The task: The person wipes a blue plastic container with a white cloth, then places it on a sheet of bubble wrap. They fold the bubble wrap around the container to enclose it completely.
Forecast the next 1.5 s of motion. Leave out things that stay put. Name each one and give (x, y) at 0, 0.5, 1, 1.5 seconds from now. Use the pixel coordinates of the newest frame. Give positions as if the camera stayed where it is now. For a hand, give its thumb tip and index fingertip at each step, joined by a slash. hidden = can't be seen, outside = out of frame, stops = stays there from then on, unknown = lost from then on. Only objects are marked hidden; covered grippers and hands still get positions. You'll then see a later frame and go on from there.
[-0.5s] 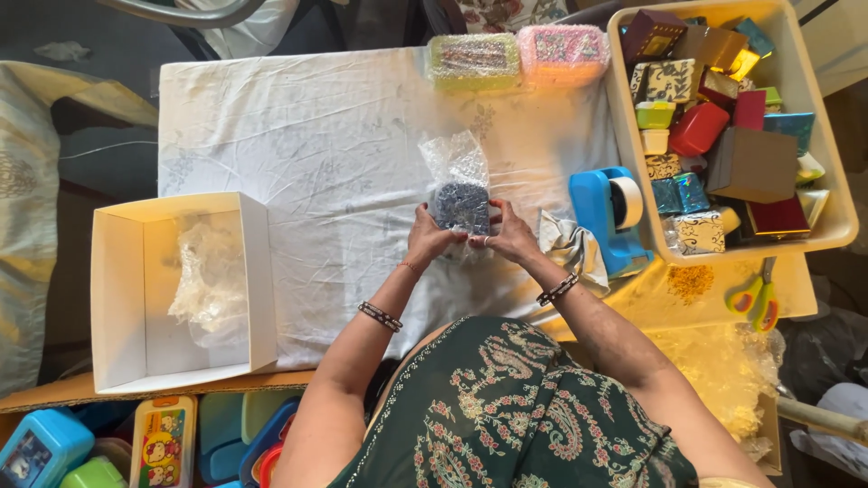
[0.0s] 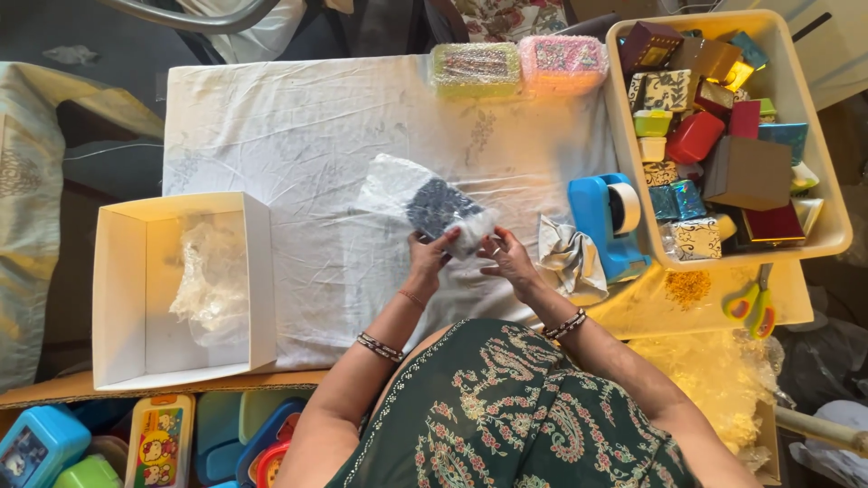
clear bubble wrap sheet: (414, 197) (439, 189) (447, 188) (449, 185)
left hand: (455, 231)/(428, 229) (457, 232)/(436, 220) (455, 239)/(420, 222) (471, 249)/(449, 233)
right hand: (485, 238)/(490, 229) (478, 254)/(498, 220) (472, 247)/(478, 245) (470, 244)/(481, 243)

